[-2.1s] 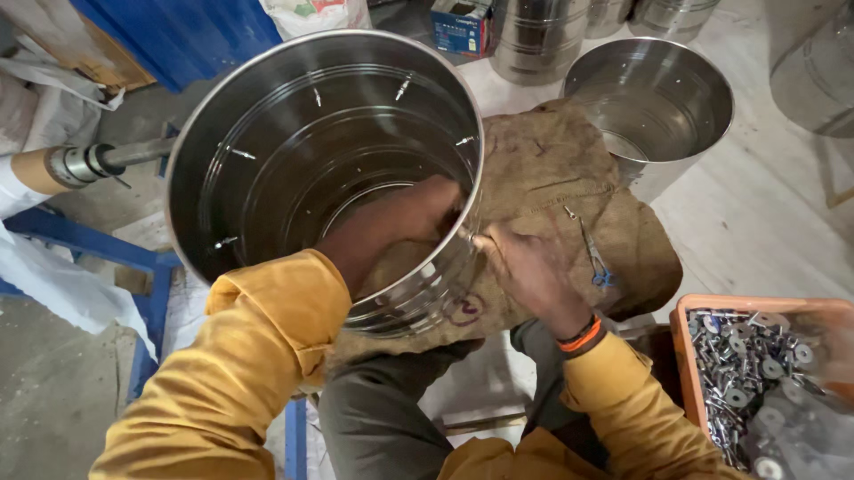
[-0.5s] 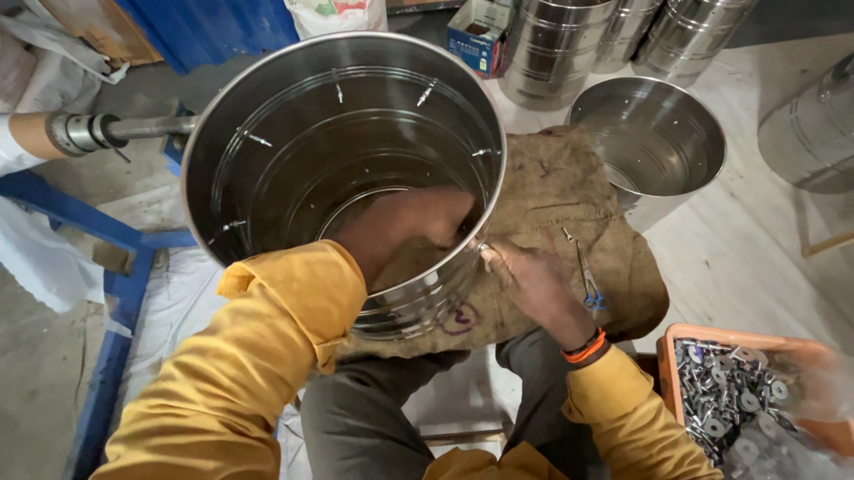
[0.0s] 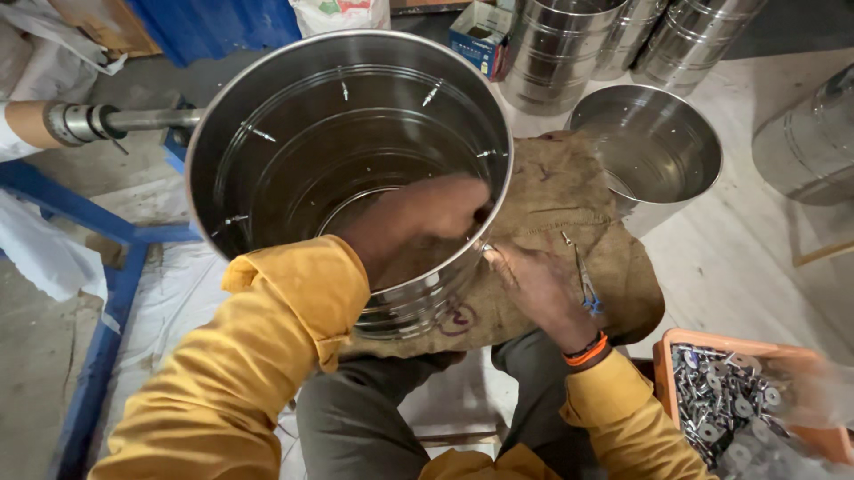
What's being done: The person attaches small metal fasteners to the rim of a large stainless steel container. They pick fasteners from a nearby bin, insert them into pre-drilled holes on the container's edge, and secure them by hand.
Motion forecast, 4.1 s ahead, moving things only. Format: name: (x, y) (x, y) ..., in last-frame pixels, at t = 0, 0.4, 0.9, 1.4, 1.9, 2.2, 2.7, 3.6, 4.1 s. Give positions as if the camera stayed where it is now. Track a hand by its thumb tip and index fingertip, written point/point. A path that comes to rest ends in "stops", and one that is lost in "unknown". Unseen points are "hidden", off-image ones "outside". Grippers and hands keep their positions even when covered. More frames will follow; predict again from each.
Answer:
large stainless steel container: (350, 184) (347, 182) (345, 180) (344, 179) (344, 181) (346, 180) (345, 181) (343, 178) (387, 184)
small metal bolt: (483, 248) (483, 249) (482, 247) (482, 248) (481, 247) (482, 247) (482, 249) (485, 253) (502, 239)
left hand: (473, 232)/(484, 222) (475, 229)/(484, 217) (461, 247)/(472, 233) (460, 240)/(483, 224) (466, 235)/(476, 223) (463, 237)/(478, 223) (462, 236)/(476, 220) (460, 243)/(478, 229) (384, 244)/(369, 209)
right hand: (487, 256)/(483, 246) (487, 256)/(490, 247) (489, 256)/(492, 250) (487, 265)/(502, 247) (489, 244)/(486, 266) (494, 266)/(499, 246) (491, 254)/(504, 256) (497, 240)/(495, 265) (558, 343)/(546, 356)

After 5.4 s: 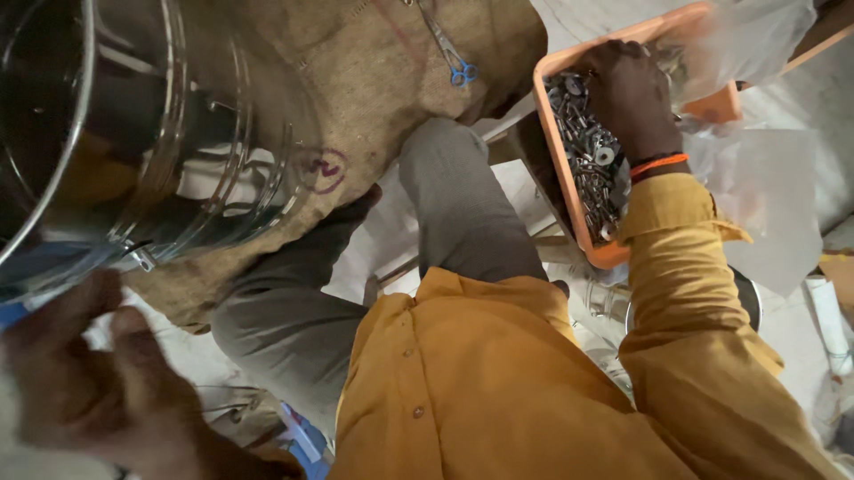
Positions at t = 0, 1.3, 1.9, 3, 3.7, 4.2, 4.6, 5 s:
round flat washer: hidden (612, 153) (596, 138) (394, 264) (382, 247) (370, 256) (371, 246) (372, 242)
left hand: (135, 300)/(128, 290) (307, 280)/(308, 270) (431, 268)/(428, 241) (392, 263)/(413, 262) (373, 254)/(389, 257) (353, 254)/(370, 254) (359, 251)/(367, 258) (361, 250)/(366, 255)
right hand: (590, 76)/(586, 67) (611, 169)/(617, 150) (615, 181)/(615, 138) (605, 152)/(613, 146) (586, 149)/(594, 153) (376, 271)/(339, 249) (398, 237)/(388, 219) (389, 246)/(387, 233)

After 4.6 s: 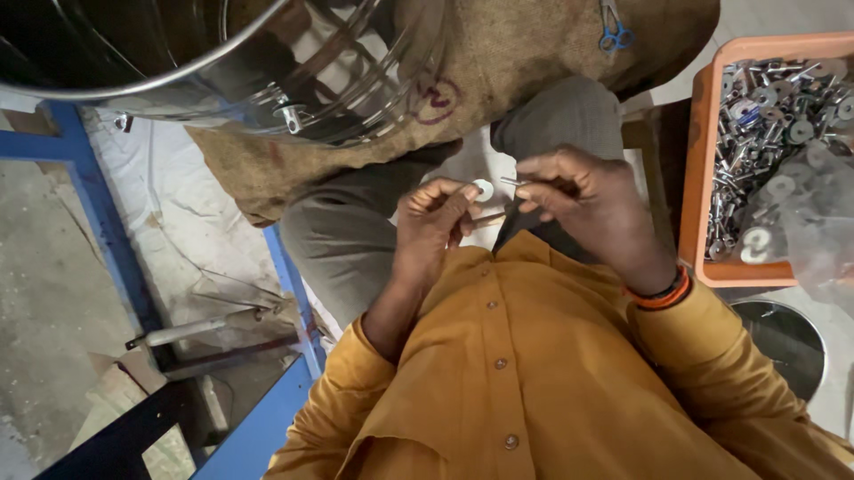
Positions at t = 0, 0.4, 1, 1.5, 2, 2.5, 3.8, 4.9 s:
large stainless steel container: (220, 56) (220, 56) (220, 56) (220, 56) (220, 56) (220, 56) (220, 56) outside
small metal bolt: (512, 181) (497, 187) (488, 186) (494, 146) outside outside outside outside
round flat washer: (482, 189) (484, 185) (495, 189) (500, 147) outside outside outside outside
left hand: (468, 191)/(473, 200) (470, 190)/(473, 197) (488, 197)/(484, 196) (413, 224)/(422, 214) (398, 233)/(405, 227) (393, 239)/(410, 233) outside outside
right hand: (524, 187)/(520, 166) (511, 194)/(513, 180) (503, 191)/(505, 188) (513, 153)/(507, 143) outside outside outside outside

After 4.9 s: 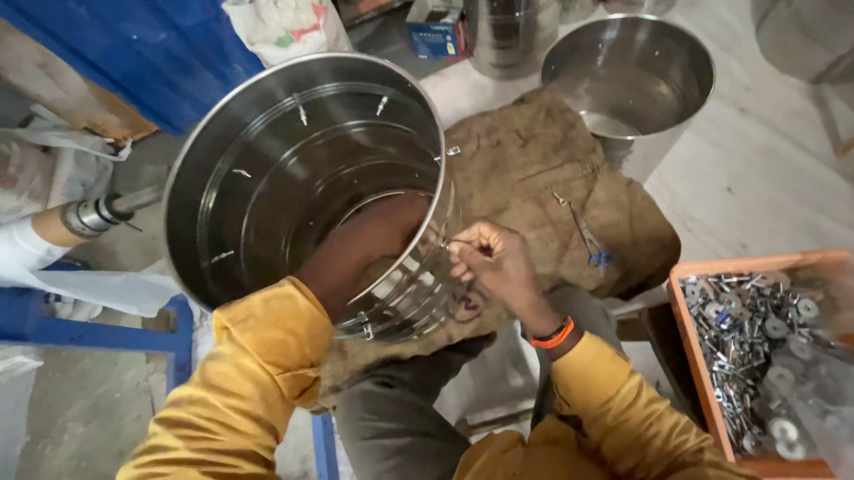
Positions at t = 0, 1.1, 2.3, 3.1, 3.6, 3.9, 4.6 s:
large stainless steel container: (314, 193) (311, 194) (307, 199) (290, 208) stops
small metal bolt: (451, 241) (446, 241) (441, 244) (435, 245) stops
left hand: (436, 241)/(448, 233) (433, 234)/(444, 220) (429, 239)/(433, 230) (419, 242)/(432, 237) (417, 234)/(421, 227) (415, 231)/(422, 227) (417, 229)/(423, 218)
right hand: (454, 246)/(453, 246) (449, 248)/(463, 267) (445, 245)/(457, 258) (435, 247)/(447, 251) (436, 248)/(445, 252) stops

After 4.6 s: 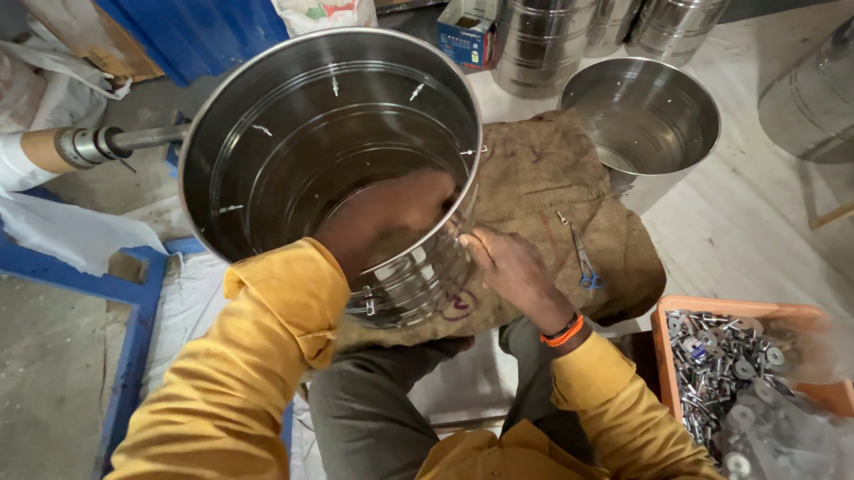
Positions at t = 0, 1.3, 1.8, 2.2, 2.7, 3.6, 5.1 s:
right hand: (464, 243)/(465, 243) (467, 241)/(471, 250) (466, 251)/(479, 244) (477, 237)/(468, 255) (475, 233)/(474, 260) (470, 238)/(469, 248) (469, 225)/(473, 245)

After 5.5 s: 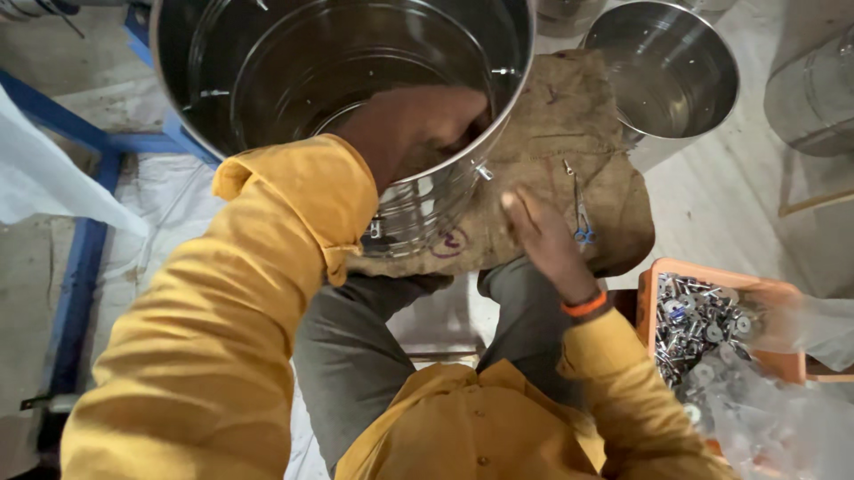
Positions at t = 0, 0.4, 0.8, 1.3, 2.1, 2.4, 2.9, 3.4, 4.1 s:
large stainless steel container: (344, 88) (361, 108) (370, 107) (367, 111) (356, 110) (350, 106) (340, 106) (344, 109) (343, 91)
small metal bolt: (483, 172) (483, 172) (483, 172) (483, 172) (491, 174) (494, 174) (490, 170) (491, 175) (500, 169)
left hand: (471, 137)/(478, 128) (438, 102)/(423, 88) (318, 192)/(269, 163) (459, 167)/(430, 162) (449, 123)/(445, 114) (468, 166)/(480, 129) (457, 169)/(467, 144) (468, 169)/(474, 149) (464, 156)/(467, 145)
right hand: (506, 204)/(508, 214) (525, 284)/(531, 291) (507, 285)/(508, 283) (517, 192)/(515, 201) (492, 192)/(506, 180) (498, 186)/(516, 189) (493, 188)/(507, 182) (489, 178)/(490, 193) (500, 186)/(512, 172)

